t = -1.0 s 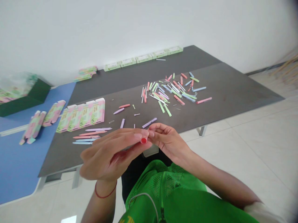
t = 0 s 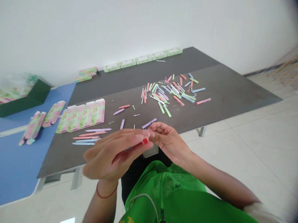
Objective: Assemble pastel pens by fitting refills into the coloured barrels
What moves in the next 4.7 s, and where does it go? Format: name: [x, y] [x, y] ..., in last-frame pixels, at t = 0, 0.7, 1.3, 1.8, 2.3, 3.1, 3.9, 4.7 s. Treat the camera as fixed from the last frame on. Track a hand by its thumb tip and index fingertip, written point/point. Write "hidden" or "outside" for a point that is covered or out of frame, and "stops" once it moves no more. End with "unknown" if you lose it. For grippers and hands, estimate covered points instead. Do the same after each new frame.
pink pen barrel: [146, 139] [157, 118] [157, 116] [156, 114] [162, 109] [170, 114] [170, 113] [168, 118]
left hand: [147, 141]/[143, 135] [154, 130]/[148, 122] [158, 130]/[153, 124] [159, 129]/[156, 123] [156, 128]/[155, 124] [156, 129]/[154, 125] [156, 129]/[155, 124] [154, 132]/[153, 127]
right hand: [150, 133]/[152, 129] [161, 115]/[169, 106] [162, 107]/[163, 99] [159, 105]/[159, 97] [159, 109]/[152, 106] [153, 118]/[153, 119] [152, 120]/[156, 121] [153, 123]/[153, 124]

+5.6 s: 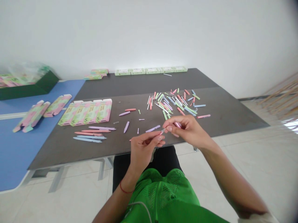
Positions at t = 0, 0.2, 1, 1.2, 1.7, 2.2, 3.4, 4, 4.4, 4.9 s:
pink pen barrel: [177, 125] [176, 125] [175, 132] [168, 130] [163, 131] [159, 130] [157, 131] [159, 134] stops
left hand: [163, 136]/[163, 132] [163, 136]/[163, 132] [159, 138]/[162, 135] [159, 141]/[162, 136] [157, 141]/[160, 136] [162, 139]/[164, 135] [157, 143]/[158, 139] [160, 141]/[162, 137] [160, 141]/[163, 136] [159, 139]/[160, 133]
right hand: [165, 129]/[164, 130] [165, 129]/[163, 130] [172, 124]/[170, 115] [168, 126]/[171, 116] [161, 125]/[166, 118] [155, 127]/[157, 122] [156, 126]/[159, 122] [156, 126]/[159, 124] stops

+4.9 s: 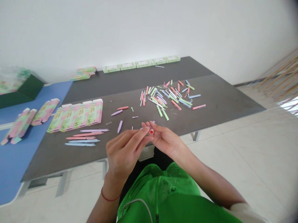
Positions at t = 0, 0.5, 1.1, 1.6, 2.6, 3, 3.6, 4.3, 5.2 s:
pink pen barrel: [152, 131] [148, 132] [139, 125] [141, 125] [146, 134] [145, 134] [145, 134] [147, 131] [155, 119]
left hand: [151, 138]/[150, 131] [150, 135]/[151, 130] [137, 115]/[131, 109] [140, 114]/[136, 111] [148, 136]/[148, 130] [148, 136]/[149, 131] [147, 136]/[147, 130] [148, 135]/[147, 131] [153, 131]/[152, 128]
right hand: [148, 123]/[150, 122] [149, 124]/[149, 123] [149, 129]/[142, 131] [149, 130]/[142, 133] [156, 128]/[150, 126] [157, 126]/[151, 125] [158, 125]/[151, 126] [153, 125]/[151, 122] [157, 115]/[158, 107]

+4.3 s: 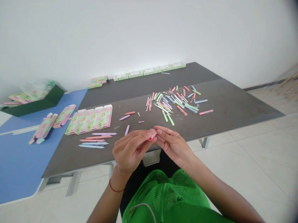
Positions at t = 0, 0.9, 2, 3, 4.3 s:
pink pen barrel: [152, 136] [161, 124] [160, 121] [168, 110] [171, 114]
left hand: [153, 140]/[153, 136] [159, 135]/[158, 133] [159, 136]/[161, 133] [158, 137]/[158, 134] [155, 135]/[154, 133]
right hand: [159, 130]/[157, 127] [162, 120]/[163, 113] [157, 118]/[158, 112] [169, 107]/[171, 102] [172, 110]/[175, 101]

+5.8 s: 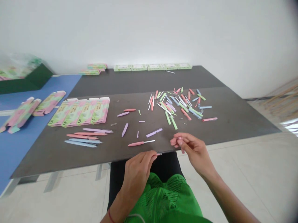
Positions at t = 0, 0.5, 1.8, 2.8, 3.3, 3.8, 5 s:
pink pen barrel: [180, 142] [206, 130] [207, 135] stops
pink pen barrel: [210, 120] [210, 120] [208, 118] [212, 140] [210, 144] [205, 145] [191, 147]
small translucent pen plunger: [159, 154] [174, 142] [173, 140] [204, 149] [206, 149] hidden hidden
left hand: [155, 158]/[158, 155] [172, 143]/[172, 143] [171, 140]/[172, 141] [196, 157]/[203, 155] [197, 160]/[204, 156] [191, 158]/[200, 152] [190, 149]/[200, 144]
right hand: [178, 139]/[174, 136] [193, 130]/[187, 127] [212, 119]/[207, 118] [206, 142]/[203, 139] [203, 143]/[200, 142] [201, 144]/[194, 142] [185, 146]/[181, 140]

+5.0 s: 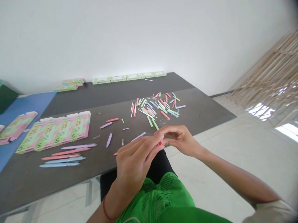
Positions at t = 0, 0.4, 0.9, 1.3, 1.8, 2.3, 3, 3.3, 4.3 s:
pink pen barrel: [161, 142] [158, 142] [147, 135] [145, 138] [151, 148] [148, 146] [147, 145] [148, 144] [154, 127]
left hand: [161, 145]/[165, 139] [160, 144]/[162, 140] [141, 126]/[139, 122] [141, 125]/[140, 123] [150, 150]/[151, 143] [148, 149]/[153, 144] [149, 149]/[151, 143] [149, 148]/[148, 141] [153, 141]/[150, 134]
right hand: [160, 143]/[157, 139] [160, 145]/[154, 130] [153, 136]/[145, 142] [149, 139]/[142, 145] [151, 146]/[145, 138] [150, 143]/[144, 136] [150, 138]/[147, 135] [150, 138]/[148, 137] [156, 123]/[160, 116]

